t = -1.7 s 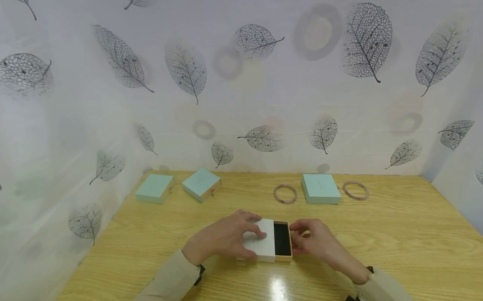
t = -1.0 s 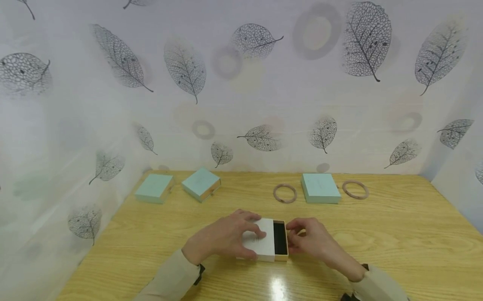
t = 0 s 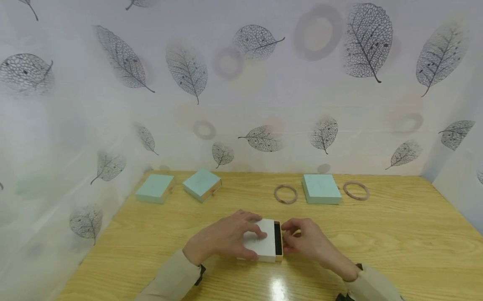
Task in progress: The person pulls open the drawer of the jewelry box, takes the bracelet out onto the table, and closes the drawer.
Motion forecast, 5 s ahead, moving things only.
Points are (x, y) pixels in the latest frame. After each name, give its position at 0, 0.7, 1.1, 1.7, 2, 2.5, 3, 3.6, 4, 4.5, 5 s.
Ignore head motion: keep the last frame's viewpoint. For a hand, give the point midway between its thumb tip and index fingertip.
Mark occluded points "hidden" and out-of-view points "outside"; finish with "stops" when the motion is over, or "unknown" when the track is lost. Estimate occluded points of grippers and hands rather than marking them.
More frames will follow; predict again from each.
white jewelry box: (260, 240) (259, 240) (258, 240) (257, 241) (257, 240) (257, 240) (258, 232) (258, 211) (257, 201) (257, 192) (257, 188)
left hand: (261, 249) (261, 249) (261, 250) (261, 250) (261, 250) (259, 251) (259, 242) (261, 219) (261, 207) (261, 197) (261, 193)

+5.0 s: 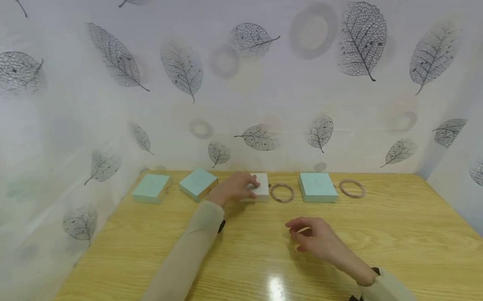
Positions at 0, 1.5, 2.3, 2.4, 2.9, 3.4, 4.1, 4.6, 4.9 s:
mint green jewelry box: (198, 184) (220, 228) (246, 240) (248, 241) (258, 244) (258, 245) (255, 243) stops
left hand: (258, 192) (218, 233) (247, 247) (250, 248) (259, 252) (260, 253) (256, 250) stops
right hand: (288, 233) (292, 235) (278, 239) (277, 241) (276, 244) (279, 243) (280, 241) (285, 240) (286, 240)

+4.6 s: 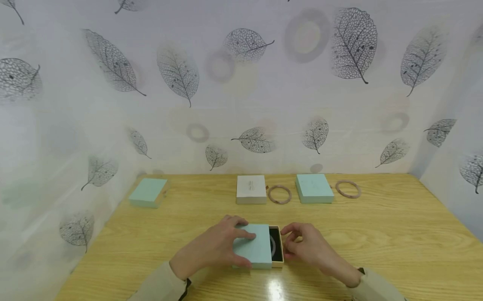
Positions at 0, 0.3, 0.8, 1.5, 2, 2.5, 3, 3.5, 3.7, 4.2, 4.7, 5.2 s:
pale translucent bracelet: (272, 246) (272, 246) (272, 246) (272, 246) (272, 246) (272, 246) (272, 246) (272, 246) (272, 246) (272, 246) (289, 244) (289, 241)
right hand: (283, 242) (284, 241) (287, 241) (289, 242) (292, 242) (297, 241) (303, 241) (308, 240) (310, 240) (311, 235) (297, 242) (298, 239)

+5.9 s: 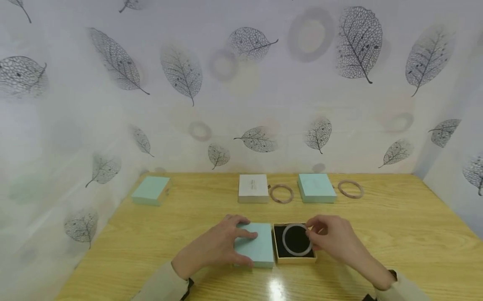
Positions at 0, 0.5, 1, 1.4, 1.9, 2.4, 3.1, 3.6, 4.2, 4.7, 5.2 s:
pale translucent bracelet: (297, 240) (313, 229) (328, 221) (328, 225) stops
right hand: (306, 233) (323, 224) (340, 217) (341, 221) (339, 223) (337, 225) (314, 240) (310, 239) (309, 239) (305, 240) (303, 240)

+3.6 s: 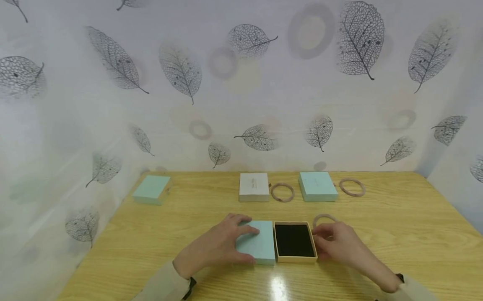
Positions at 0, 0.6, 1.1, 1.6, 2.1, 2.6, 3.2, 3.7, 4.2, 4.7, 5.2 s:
right hand: (312, 238) (310, 238) (306, 239) (304, 239) (301, 239) (298, 239) (295, 239) (291, 239) (287, 238) (283, 238) (279, 239)

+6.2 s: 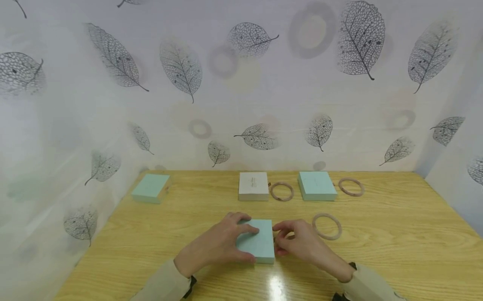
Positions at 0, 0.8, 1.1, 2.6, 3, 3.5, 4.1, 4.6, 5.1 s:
mint green jewelry box: (255, 241) (264, 238) (278, 233) (292, 222) stops
mint green jewelry box: (151, 188) (151, 188) (151, 188) (151, 188) (151, 188) (151, 187) (155, 195) (180, 222) (188, 227)
left hand: (257, 247) (267, 245) (278, 239) (294, 223) (234, 198) (169, 196) (170, 208) (193, 241) (194, 234)
right hand: (274, 237) (287, 235) (305, 230) (325, 227) (326, 226) (322, 226) (315, 227) (293, 229) (252, 231)

